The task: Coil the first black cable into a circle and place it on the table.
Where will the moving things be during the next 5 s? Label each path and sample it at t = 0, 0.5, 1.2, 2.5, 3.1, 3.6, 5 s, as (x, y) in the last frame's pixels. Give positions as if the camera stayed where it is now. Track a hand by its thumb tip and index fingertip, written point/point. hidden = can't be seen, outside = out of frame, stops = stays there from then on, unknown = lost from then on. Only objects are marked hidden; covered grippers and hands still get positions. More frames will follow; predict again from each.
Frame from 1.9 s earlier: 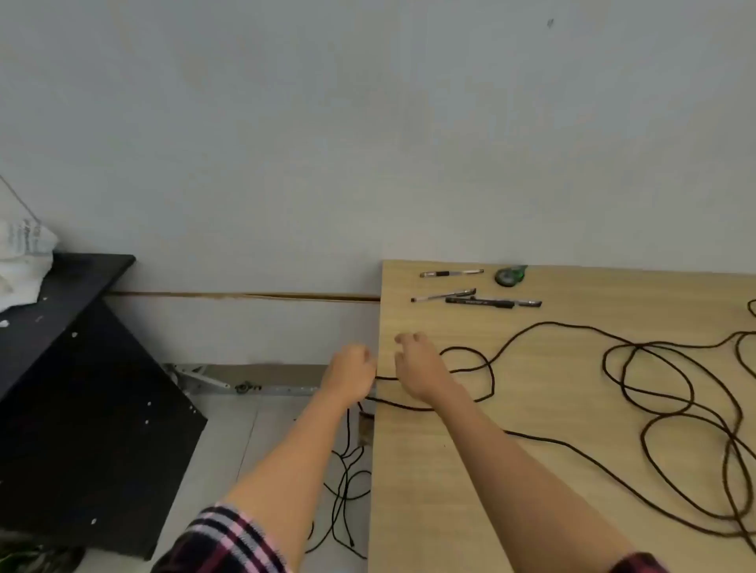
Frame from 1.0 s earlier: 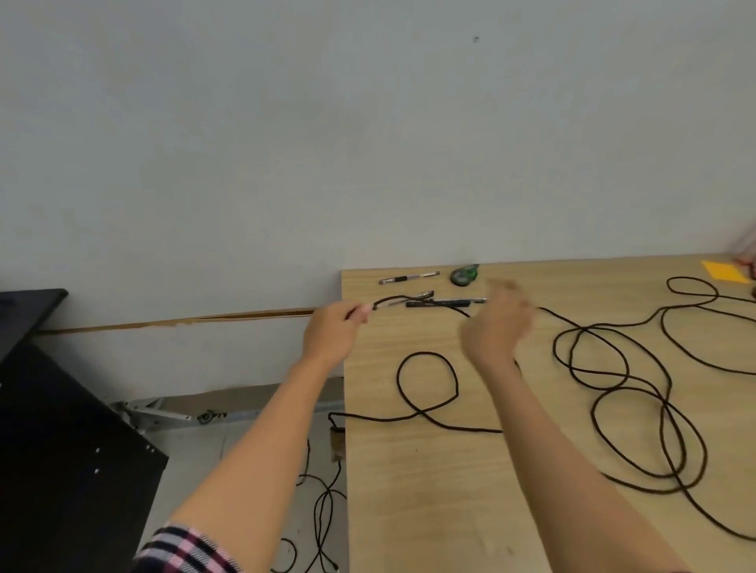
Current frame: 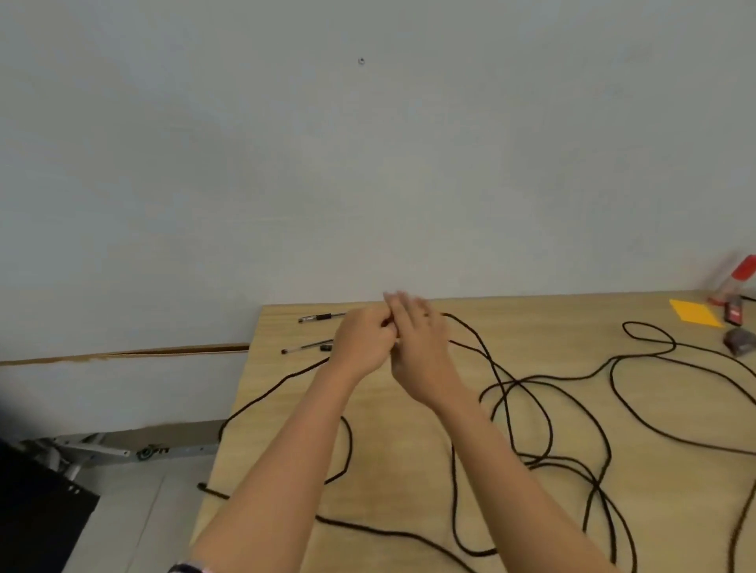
long black cable: (455, 319) (495, 348) (493, 423) (553, 411) (531, 440) (531, 441) (559, 448)
left hand: (394, 322)/(394, 338) (428, 370)/(418, 384) (478, 392)/(471, 398) (390, 396)/(381, 419) (494, 395)/(495, 398) (481, 381)/(481, 401) (410, 356)/(429, 358)
right hand: (405, 344)/(396, 295) (558, 339)/(537, 327) (505, 384)/(488, 372) (619, 359)/(616, 352) (502, 408)/(480, 404) (515, 389)/(499, 356) (513, 344)/(504, 353)

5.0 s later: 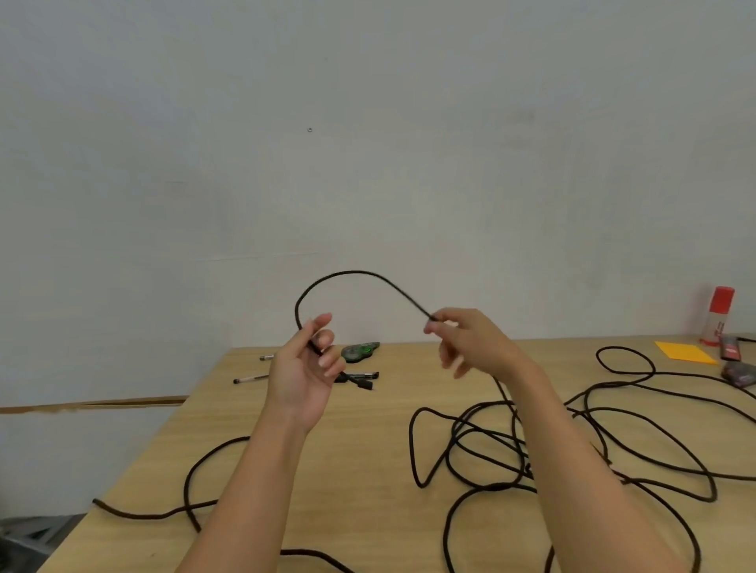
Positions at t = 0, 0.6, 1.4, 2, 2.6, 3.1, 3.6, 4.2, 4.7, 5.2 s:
long black cable: (484, 431) (533, 432) (518, 420) (458, 439) (413, 404) (387, 386) (398, 390) (403, 349) (399, 345) (442, 392)
left hand: (316, 321)/(331, 319) (375, 403)/(383, 415) (325, 328)/(328, 316) (374, 384)/(376, 395) (367, 355)/(366, 363) (344, 323)/(342, 341) (367, 338)/(374, 348) (370, 314)/(379, 341) (421, 377)/(417, 384) (396, 330)/(411, 373)
right hand: (431, 325)/(423, 336) (388, 409)/(393, 422) (399, 375)/(411, 395) (379, 388)/(374, 381) (398, 362)/(383, 374) (391, 337)/(378, 341) (409, 321)/(402, 341) (407, 309)/(391, 367) (386, 348)/(395, 350) (407, 331)/(433, 333)

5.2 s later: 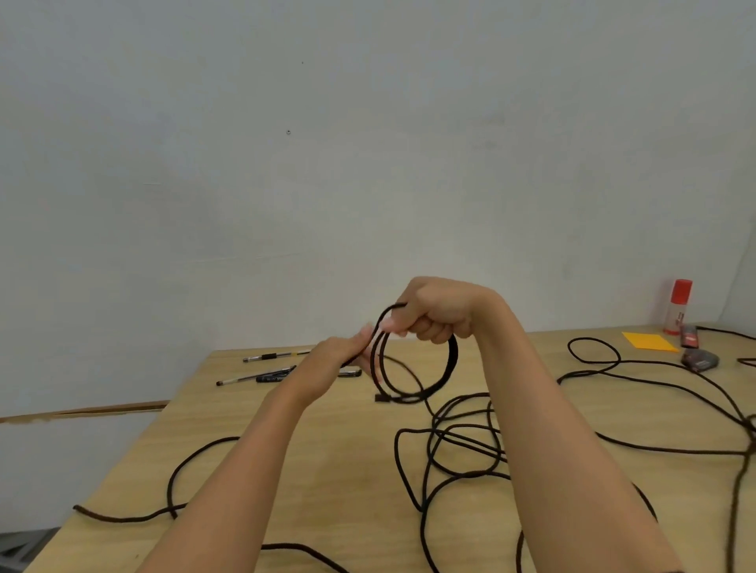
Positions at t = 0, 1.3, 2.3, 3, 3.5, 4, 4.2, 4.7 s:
long black cable: (419, 384) (391, 375) (357, 354) (355, 365) (314, 324) (335, 359) (364, 404) (331, 356)
left hand: (375, 326)/(391, 367) (382, 319)/(379, 301) (326, 278)/(333, 305) (340, 300)/(366, 327) (274, 293)/(269, 296) (331, 307)/(320, 311) (382, 402)/(370, 414) (309, 312)/(316, 328)
right hand: (385, 328)/(409, 329) (375, 303)/(395, 331) (366, 307)/(355, 312) (382, 315)/(377, 327) (315, 359)/(312, 387) (371, 384)/(396, 394) (380, 356)/(397, 352) (358, 404)/(356, 419)

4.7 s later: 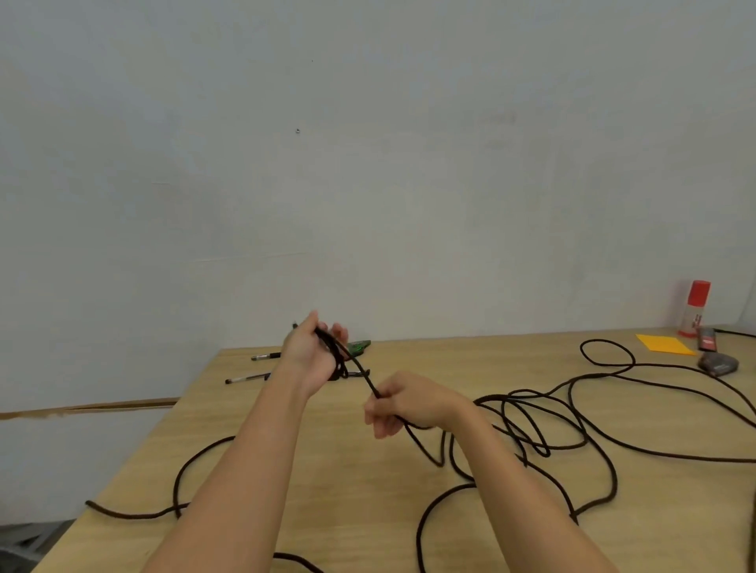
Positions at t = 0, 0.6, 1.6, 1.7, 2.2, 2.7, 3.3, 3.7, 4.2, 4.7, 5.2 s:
long black cable: (339, 357) (370, 390) (390, 375) (391, 373) (388, 377) (390, 363) (404, 354) (436, 300) (379, 358) (379, 372) (382, 368)
left hand: (318, 312)/(324, 328) (361, 340)/(342, 352) (365, 328)/(378, 345) (366, 331)/(378, 344) (369, 330)/(366, 346) (369, 312)/(374, 348) (418, 356)/(401, 340) (375, 367)/(377, 399) (331, 338)/(346, 332) (369, 305)/(373, 330) (375, 325)/(373, 325)
right hand: (366, 405)/(364, 420) (366, 342)/(346, 345) (400, 334)/(375, 344) (400, 335)/(380, 344) (392, 331)/(386, 347) (408, 313)/(406, 337) (405, 322)/(402, 333) (463, 276)/(457, 280) (377, 305)/(396, 325) (370, 318)/(383, 341) (383, 316)/(387, 327)

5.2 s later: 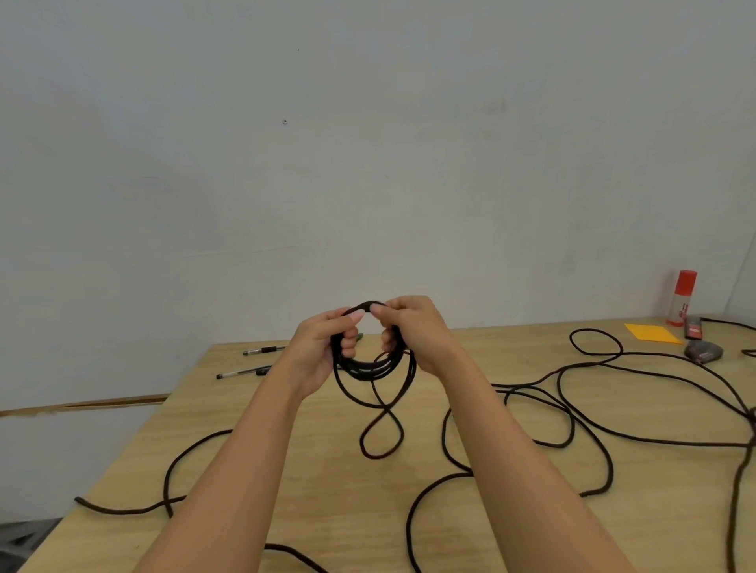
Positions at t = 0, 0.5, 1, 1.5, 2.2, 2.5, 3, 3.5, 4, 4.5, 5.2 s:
long black cable: (371, 360) (360, 351) (374, 361) (303, 329) (370, 375) (366, 358) (371, 375) (363, 386) (350, 401) (359, 396) (391, 302)
left hand: (364, 317)/(362, 318) (327, 297)/(331, 316) (362, 295)/(359, 323) (259, 264)/(281, 285) (354, 307)/(344, 335) (348, 296)/(348, 323) (363, 325)/(360, 341) (373, 334)/(366, 351) (371, 353)/(361, 366) (370, 345)/(361, 322) (380, 353)/(449, 436)
right hand: (372, 308)/(376, 319) (371, 305)/(368, 322) (396, 305)/(392, 325) (375, 388)/(370, 407) (382, 309)/(377, 336) (383, 288)/(371, 326) (372, 312)/(367, 325) (397, 323)/(388, 291) (345, 369)/(369, 383) (355, 367)/(366, 390) (411, 290)/(403, 302)

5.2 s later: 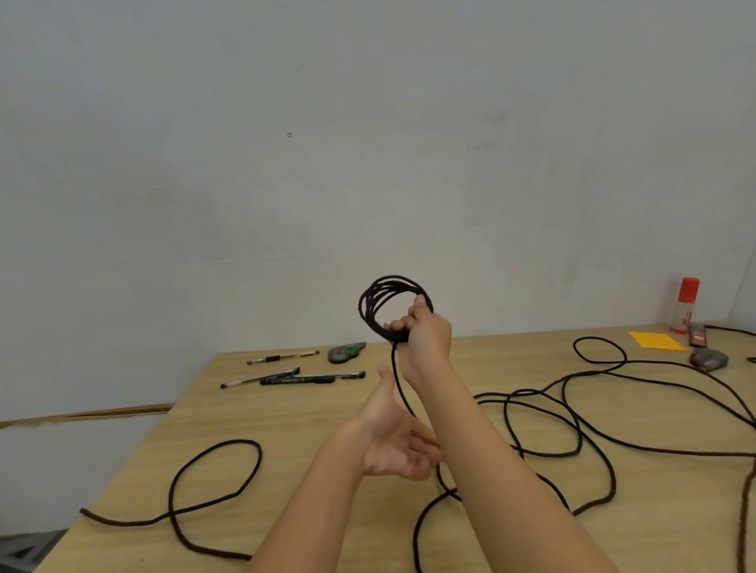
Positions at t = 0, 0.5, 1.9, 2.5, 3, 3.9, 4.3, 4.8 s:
long black cable: (395, 311) (420, 322) (332, 327) (375, 380) (367, 393) (374, 394) (405, 302) (423, 351)
left hand: (384, 361)/(455, 445) (352, 373)/(355, 352) (304, 293)/(303, 317) (360, 345)/(370, 364) (370, 341)/(353, 365) (377, 323)/(365, 352) (394, 383)/(414, 380) (342, 356)/(353, 355)
right hand: (415, 299)/(407, 311) (435, 312)/(438, 313) (380, 400)/(390, 421) (359, 339)/(359, 348) (372, 336)/(360, 360) (370, 323)/(369, 360) (441, 266)/(430, 299) (441, 309)/(441, 332)

